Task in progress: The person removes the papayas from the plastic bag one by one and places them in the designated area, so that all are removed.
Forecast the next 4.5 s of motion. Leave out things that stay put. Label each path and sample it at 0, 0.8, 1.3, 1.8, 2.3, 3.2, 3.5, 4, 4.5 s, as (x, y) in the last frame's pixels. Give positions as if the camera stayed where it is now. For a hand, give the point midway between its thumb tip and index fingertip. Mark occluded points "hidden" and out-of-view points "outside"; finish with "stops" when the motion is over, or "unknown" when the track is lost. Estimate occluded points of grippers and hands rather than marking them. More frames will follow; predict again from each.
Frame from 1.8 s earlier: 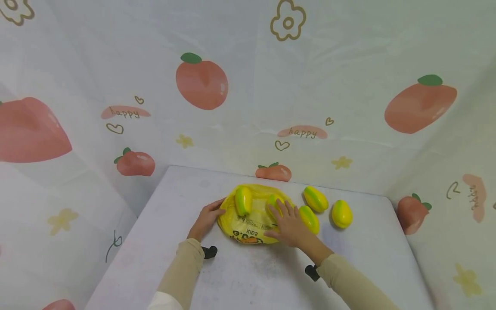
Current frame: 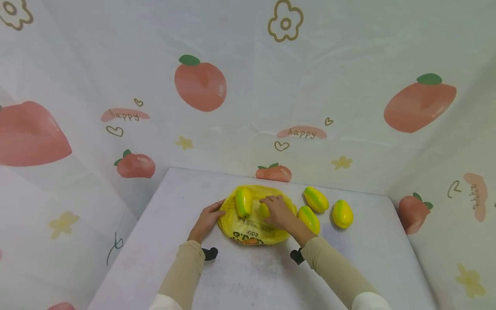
yellow-green papaya: (268, 210) (261, 214) (264, 210) (273, 201) (287, 198) (316, 204) (321, 209) (326, 217) (328, 223)
right hand: (259, 213) (257, 217) (261, 210) (269, 201) (283, 196) (315, 204) (320, 209) (326, 218) (327, 223)

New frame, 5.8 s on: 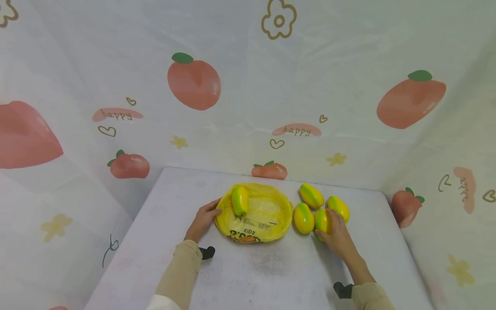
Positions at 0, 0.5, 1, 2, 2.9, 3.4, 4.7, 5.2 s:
right hand: (321, 222) (320, 218) (312, 209) (290, 204) (265, 199) (254, 199) (238, 197) (237, 199)

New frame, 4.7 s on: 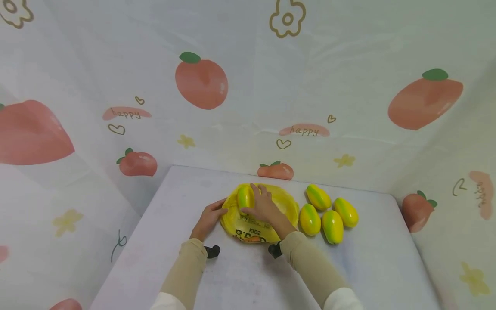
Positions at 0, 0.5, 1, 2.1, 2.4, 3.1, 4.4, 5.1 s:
yellow-green papaya: (246, 200) (245, 200) (245, 199) (246, 197) (248, 197) (259, 193) (289, 189) (311, 195)
right hand: (244, 197) (242, 199) (242, 199) (246, 197) (247, 197) (258, 192) (289, 188) (313, 194)

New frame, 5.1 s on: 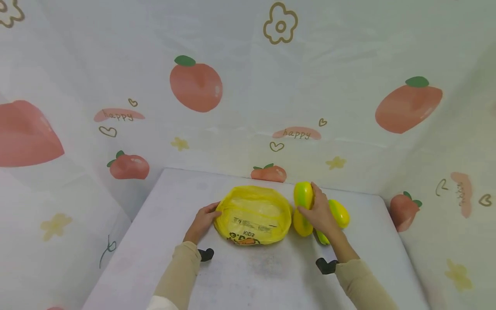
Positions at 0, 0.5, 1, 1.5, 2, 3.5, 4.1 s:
yellow-green papaya: (304, 196) (319, 200) (335, 204) (350, 212) (356, 220) (353, 234) (354, 235)
right hand: (305, 195) (321, 199) (338, 205) (353, 215) (360, 222) (358, 233) (359, 233)

